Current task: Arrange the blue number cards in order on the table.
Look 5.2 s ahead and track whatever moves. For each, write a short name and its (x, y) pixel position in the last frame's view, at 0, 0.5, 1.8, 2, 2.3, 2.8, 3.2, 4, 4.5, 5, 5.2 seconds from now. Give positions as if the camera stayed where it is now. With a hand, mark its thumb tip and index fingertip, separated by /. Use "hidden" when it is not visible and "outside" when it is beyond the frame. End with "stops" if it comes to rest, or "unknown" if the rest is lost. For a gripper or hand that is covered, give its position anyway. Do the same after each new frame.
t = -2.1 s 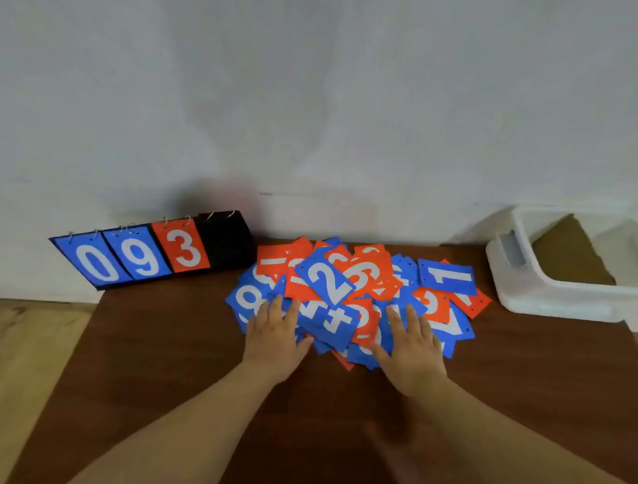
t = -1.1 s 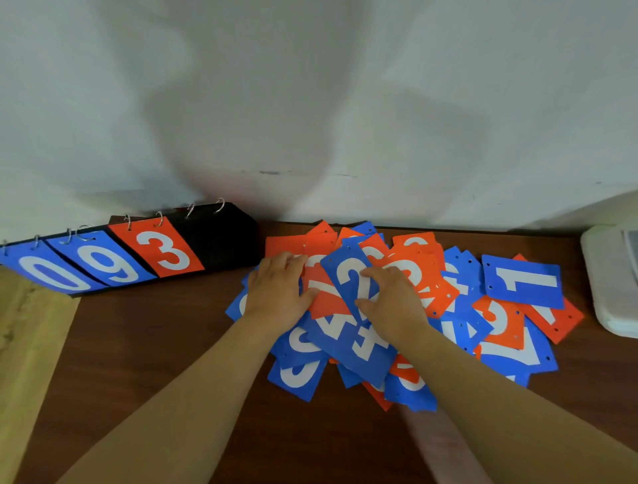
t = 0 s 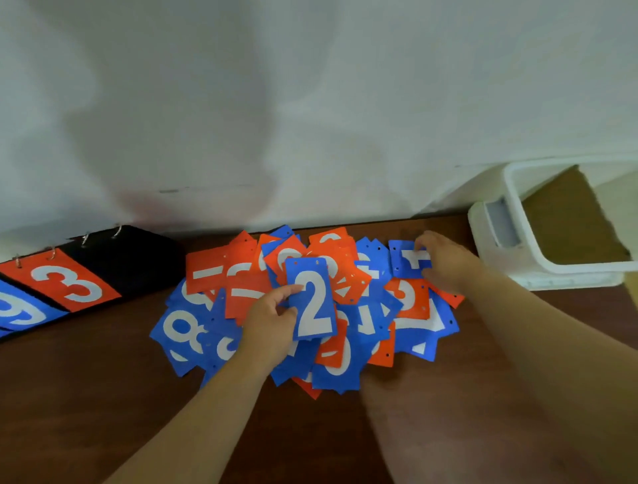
blue number 2 card: (311, 298) (315, 301) outside outside outside outside outside (164, 459) (148, 459) (140, 444) (140, 444)
blue number 1 card: (414, 258) (431, 262) outside outside outside outside outside (97, 469) (89, 467) (82, 454) (82, 454)
left hand: (292, 303)/(301, 283) (297, 310)/(306, 285) outside outside outside outside outside outside/(88, 464) outside/(72, 468) (135, 471)/(127, 411) (213, 420)/(197, 367)
right hand: (430, 274)/(421, 254) (446, 255)/(442, 249) outside outside outside outside outside outside/(167, 447) outside/(146, 447) (226, 449)/(257, 395) (306, 398)/(329, 354)

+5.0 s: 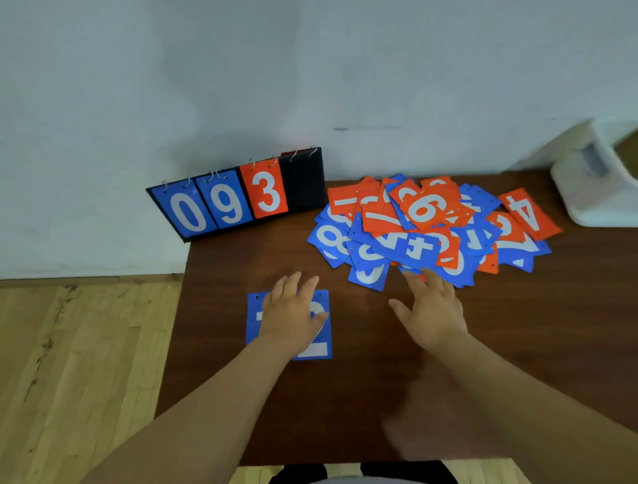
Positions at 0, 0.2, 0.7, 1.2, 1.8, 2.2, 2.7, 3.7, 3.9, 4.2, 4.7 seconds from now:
red number 6 card: (430, 207) (430, 207) (430, 207) (433, 205) (438, 182) (443, 208) (342, 276) (424, 340) (461, 354) (513, 368) (520, 388)
red number 4 card: (528, 214) (528, 214) (528, 214) (523, 210) (518, 200) (476, 253) (359, 335) (319, 350) (364, 358) (429, 376) (462, 392)
left hand: (326, 309)/(314, 273) (375, 284)/(358, 252) (443, 213)/(428, 190) (438, 215)/(424, 187) (446, 182)/(444, 172) (454, 241)/(463, 209) (331, 338)/(344, 305) (305, 378)/(303, 348) (355, 382)/(353, 354) (437, 401)/(432, 377) (484, 414)/(471, 388)
right hand: (392, 298)/(408, 269) (445, 272)/(457, 248) (521, 217)/(535, 204) (512, 221)/(534, 206) (536, 202)/(531, 188) (498, 238)/(486, 222) (366, 274)/(356, 265) (441, 331)/(441, 306) (484, 344)/(484, 319) (550, 364)/(541, 338) (555, 381)/(544, 355)

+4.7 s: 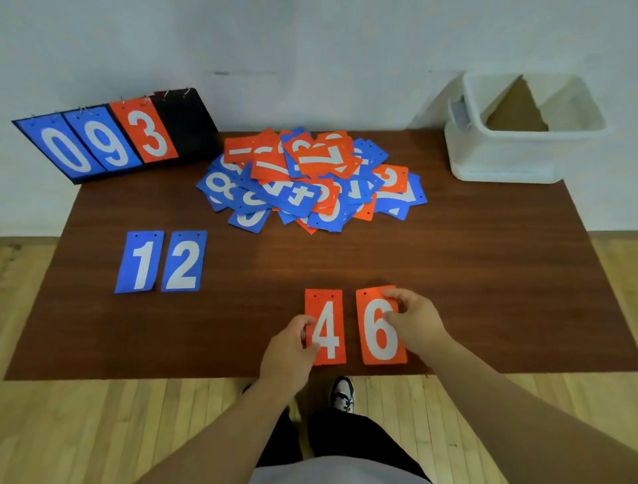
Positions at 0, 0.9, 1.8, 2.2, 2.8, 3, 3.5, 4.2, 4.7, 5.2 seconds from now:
red number 4 card: (325, 327) (342, 330) (345, 319) stops
red number 1 card: (239, 150) (239, 150) (239, 150) (239, 150) (239, 150) (259, 147) (244, 150) (228, 162) (235, 154) (158, 190)
red number 7 card: (322, 158) (322, 158) (322, 158) (322, 158) (327, 162) (328, 164) (326, 150) (299, 160) (300, 169) (264, 194)
left hand: (320, 338)/(315, 317) (346, 350)/(342, 314) (263, 233)/(242, 202) (257, 180)/(245, 158) (284, 158)/(275, 132) (273, 151)/(260, 130) (243, 138)/(245, 122) (217, 144)/(217, 139) (228, 138)/(228, 120) (138, 174)/(138, 159)
right hand: (387, 310)/(387, 289) (384, 326)/(391, 296) (346, 222)/(359, 197) (310, 175)/(327, 159) (318, 162)/(347, 144) (328, 160)/(351, 145) (344, 142)/(350, 132) (323, 148)/(317, 132) (327, 157)/(321, 139) (293, 166)/(275, 150)

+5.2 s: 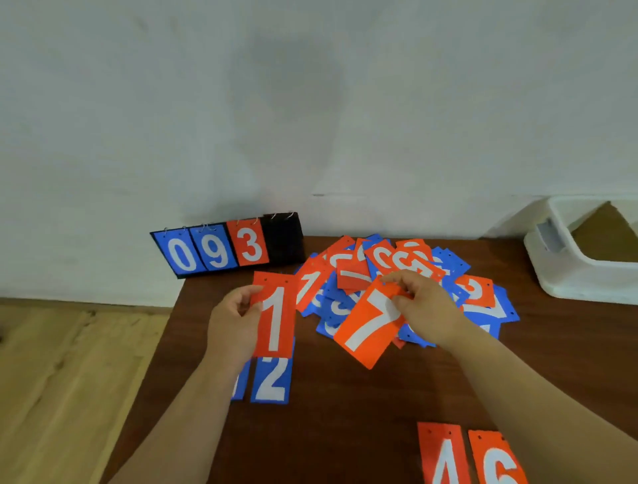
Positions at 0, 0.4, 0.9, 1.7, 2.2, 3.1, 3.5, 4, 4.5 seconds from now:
red number 1 card: (273, 314) (222, 439) (216, 456) stops
red number 7 card: (372, 323) (339, 393) (297, 458) (371, 479) outside (573, 480) stops
left hand: (257, 298)/(259, 284) (199, 433)/(204, 416) (200, 441)/(204, 425) (344, 483)/(356, 469) (477, 481)/(480, 464) (395, 386)/(375, 352) (321, 324)/(305, 299) (307, 292)/(294, 271) (307, 297)/(298, 269)
right hand: (398, 296)/(383, 281) (355, 361)/(338, 345) (319, 422)/(300, 406) outside/(392, 453) outside/(566, 465) (482, 384)/(491, 344) (398, 329)/(417, 303) (380, 287)/(399, 273) (397, 278)/(421, 269)

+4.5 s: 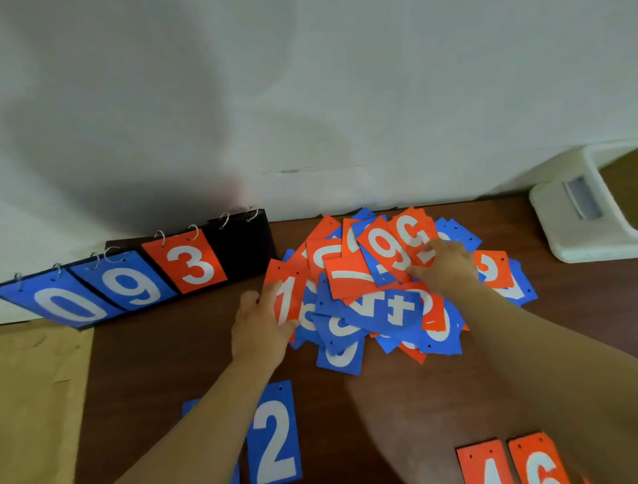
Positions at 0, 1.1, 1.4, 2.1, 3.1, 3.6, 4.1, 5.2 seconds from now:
red number 4 card: (485, 466) (485, 466) (485, 466) (485, 466) outside (412, 480) stops
red number 1 card: (284, 296) (326, 297) (405, 374) outside (429, 483) outside outside hidden
red number 5 card: (417, 236) (431, 330) (456, 444) outside outside (479, 478) stops
left hand: (296, 318)/(274, 279) (322, 312)/(329, 287) (420, 420)/(421, 388) outside outside outside outside (427, 341)/(403, 293)
right hand: (404, 268)/(428, 250) (471, 306)/(459, 302) (482, 386)/(468, 395) outside outside outside outside (511, 320)/(523, 295)

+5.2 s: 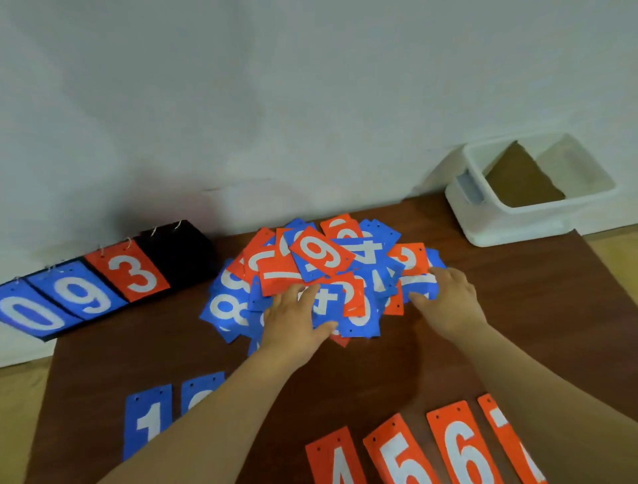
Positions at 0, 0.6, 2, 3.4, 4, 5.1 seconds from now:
red number 5 card: (352, 295) (352, 295) (327, 259) outside outside outside
red number 3 card: (410, 258) (410, 258) (419, 274) outside outside outside
left hand: (335, 319)/(315, 281) (359, 298)/(354, 260) (290, 266)/(294, 245) outside outside outside
right hand: (410, 295)/(428, 275) (411, 264)/(418, 240) (458, 241)/(453, 237) (436, 463)/(407, 432) (422, 455)/(393, 422) outside/(347, 423)

